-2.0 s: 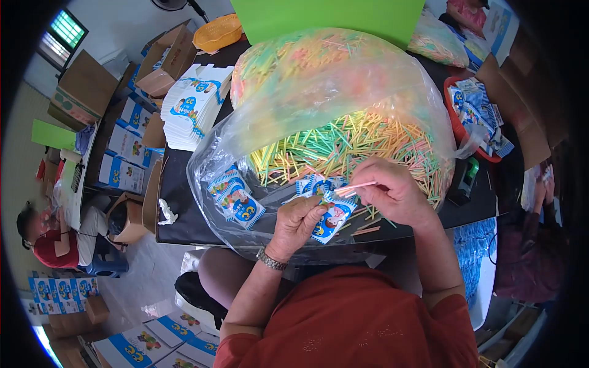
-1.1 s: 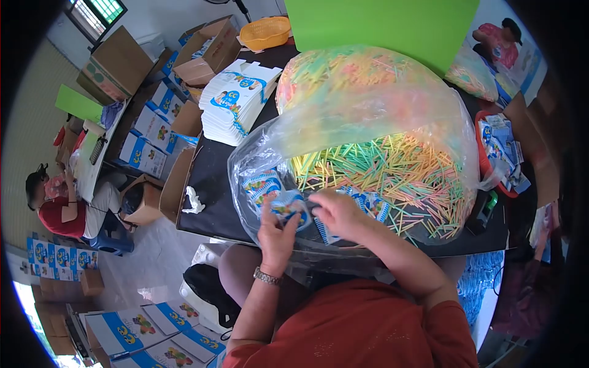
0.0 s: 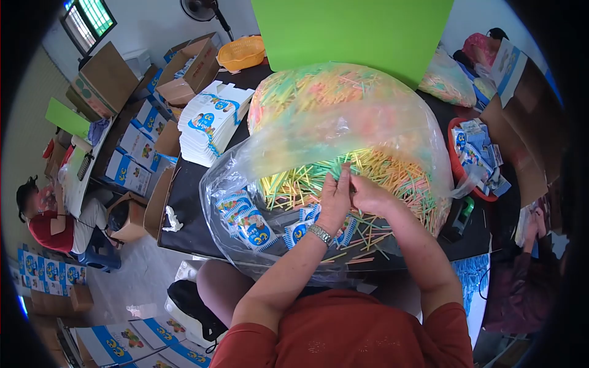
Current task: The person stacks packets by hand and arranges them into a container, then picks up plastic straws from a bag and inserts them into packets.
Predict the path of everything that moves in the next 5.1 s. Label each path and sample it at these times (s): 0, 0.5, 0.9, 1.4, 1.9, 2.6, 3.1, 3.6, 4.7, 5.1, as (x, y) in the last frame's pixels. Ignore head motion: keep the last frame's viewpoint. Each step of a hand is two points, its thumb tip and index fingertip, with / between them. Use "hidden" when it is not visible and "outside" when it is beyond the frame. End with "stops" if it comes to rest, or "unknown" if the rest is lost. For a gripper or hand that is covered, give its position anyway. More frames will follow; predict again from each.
blue and white printed packet: (299, 234) (299, 234) (299, 234) (313, 236) (320, 244) (327, 239) (328, 229) (327, 232) (270, 220) (248, 226)
bunch of green straws: (346, 175) (354, 215) (363, 237) (383, 226) (348, 216) hidden hidden hidden hidden hidden
few yellow straws: hidden hidden hidden hidden hidden hidden (388, 190) (364, 211) hidden hidden
left hand: (345, 171)/(347, 166) (362, 232)/(368, 219) (357, 239)/(354, 221) (321, 230)/(316, 223) (320, 232)/(320, 231) (322, 229)/(326, 225) (327, 234)/(330, 227) (326, 229)/(329, 221) (257, 246)/(239, 229) (248, 248)/(229, 233)
right hand: (340, 197)/(336, 181) (362, 238)/(357, 193) (374, 243)/(372, 239) (384, 226)/(383, 220) (354, 216)/(353, 211) (341, 244)/(338, 213) (391, 199)/(390, 197) (363, 216)/(359, 210) (271, 230)/(268, 228) (247, 214)/(245, 210)

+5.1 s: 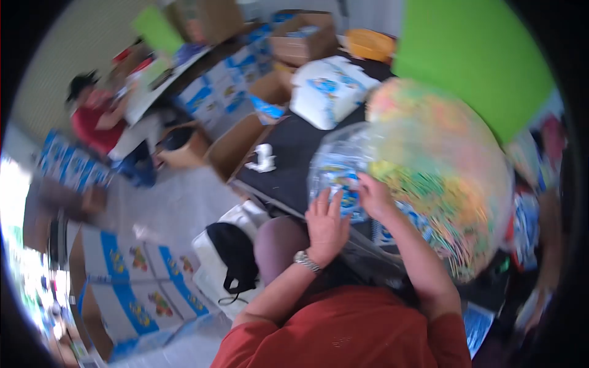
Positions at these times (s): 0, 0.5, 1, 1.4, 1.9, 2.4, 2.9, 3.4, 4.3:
blue and white printed packet: (348, 197) (345, 184) stops
bunch of green straws: hidden hidden (433, 169) (435, 184) (446, 212) (444, 230) (442, 249) (424, 231) (444, 223)
left hand: (348, 215)/(341, 194) (395, 234)/(398, 220) (408, 219)/(410, 201) (443, 185)/(444, 186) (450, 201)/(454, 201) (440, 264)/(445, 256) (432, 256)/(439, 232) (404, 231)/(404, 222) (419, 222)/(422, 216)
right hand: (359, 184)/(358, 180) (431, 177)/(432, 174) (432, 173)/(435, 169) (434, 199)/(432, 185) (448, 225)/(473, 201) (440, 254)/(444, 247) (449, 252)/(450, 248) (425, 235)/(425, 230) (447, 226)/(448, 220)

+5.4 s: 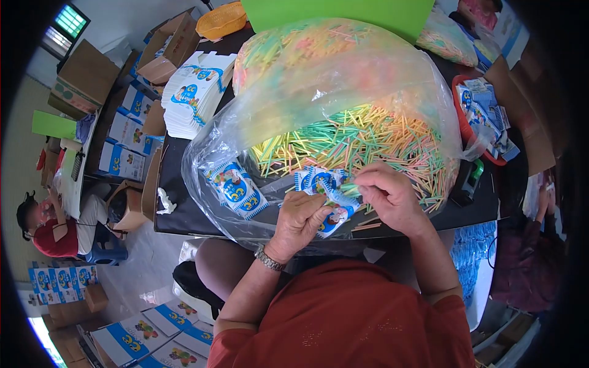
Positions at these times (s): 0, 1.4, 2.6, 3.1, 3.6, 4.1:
blue and white printed packet: (335, 213) (233, 201) (237, 198) stops
bunch of green straws: hidden hidden (339, 130) (341, 142) (351, 134) (344, 125)
left hand: (331, 213)/(329, 201) (245, 211)/(224, 201) (318, 213)/(305, 191) (333, 171)/(318, 143) (358, 151)/(352, 135) (359, 138)/(359, 140)
right hand: (360, 190)/(357, 186) (331, 138)/(330, 133) (333, 132)/(333, 130) (340, 138)/(338, 136) (347, 131)/(342, 135) (349, 130)/(354, 129)

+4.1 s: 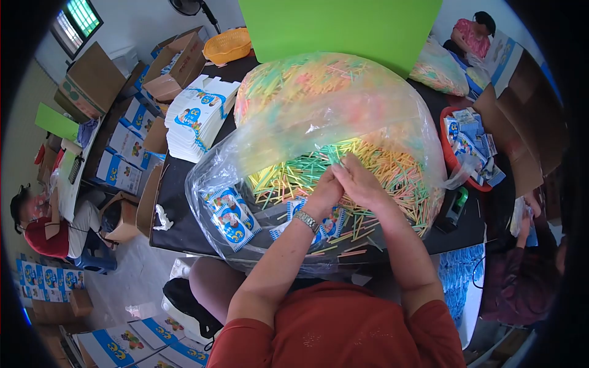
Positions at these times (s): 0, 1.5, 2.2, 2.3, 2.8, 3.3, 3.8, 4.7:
blue and white printed packet: (287, 231) (287, 231) (287, 231) (306, 232) (302, 225) (313, 223) (313, 234) (312, 244)
bunch of green straws: (335, 159) hidden (369, 212) (366, 211) (347, 212) (324, 214) (335, 209) (315, 242)
left hand: (348, 171)/(348, 173) (365, 238)/(370, 230) (306, 230)/(300, 223) (303, 230)/(299, 226) (302, 210)/(300, 210) (313, 217)/(305, 217) (312, 223)/(310, 222) (315, 256)/(309, 239)
right hand: (339, 164)/(344, 163) (351, 232)/(357, 224) (377, 213)/(372, 208) (371, 215)/(367, 207) (356, 211)/(350, 203) (333, 215)/(325, 209) (346, 211)/(340, 203) (329, 249)/(325, 243)

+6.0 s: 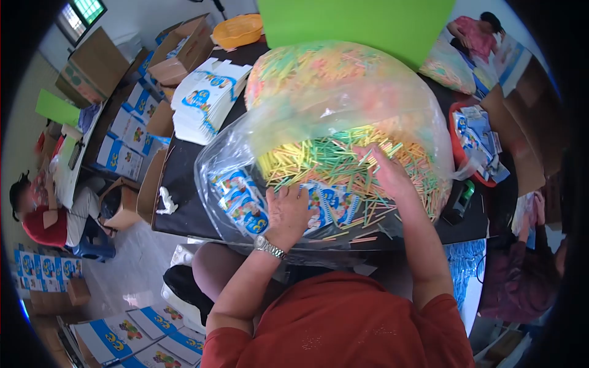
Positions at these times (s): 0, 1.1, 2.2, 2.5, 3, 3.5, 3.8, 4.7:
blue and white printed packet: (311, 212) (327, 217) (338, 226) (337, 225) (343, 209) (334, 213) (319, 211) (256, 219)
bunch of yellow straws: (379, 158) (365, 175) (361, 186) (354, 190) (356, 184) (333, 200) (321, 208) hidden
left hand: (314, 211)/(304, 196) (327, 210)/(330, 205) (340, 215)/(336, 213) (339, 213)/(336, 204) (338, 206)/(338, 194) (336, 210)/(336, 198) (311, 222)/(303, 204) (299, 234)/(296, 221)
right hand: (373, 147)/(361, 154) (363, 166)/(333, 159) (356, 183)/(347, 192) (345, 190)/(331, 175) (349, 188)/(329, 174) (343, 199)/(327, 168) (327, 217)/(320, 203) (294, 148)/(293, 146)

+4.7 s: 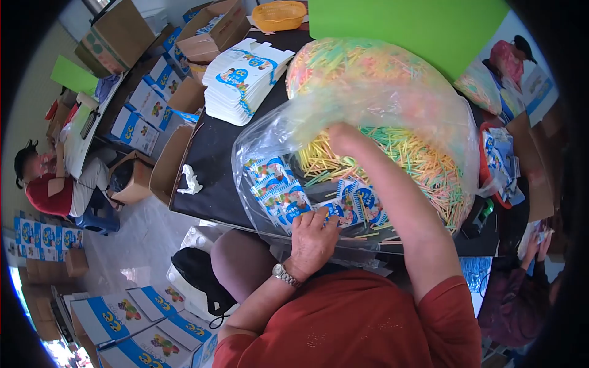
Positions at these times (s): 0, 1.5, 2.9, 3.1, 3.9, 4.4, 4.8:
blue and white printed packet: (337, 213) (337, 213) (374, 207) (370, 207) (379, 213) (382, 223) (382, 227)
bunch of yellow straws: hidden (403, 174) (422, 200) (413, 197) (410, 189) (406, 194) (404, 202)
left hand: (336, 231)/(335, 217) (344, 218)/(338, 199) (360, 205)/(366, 199) (359, 201)/(358, 196) (376, 208)/(373, 204) (376, 217)/(371, 219) (378, 217)/(374, 218)
right hand: (336, 142)/(334, 139) (403, 184)/(404, 179) (411, 191)/(400, 173) (391, 194)/(385, 174) (399, 183)/(381, 165) (391, 193)/(372, 173) (389, 205)/(369, 184)

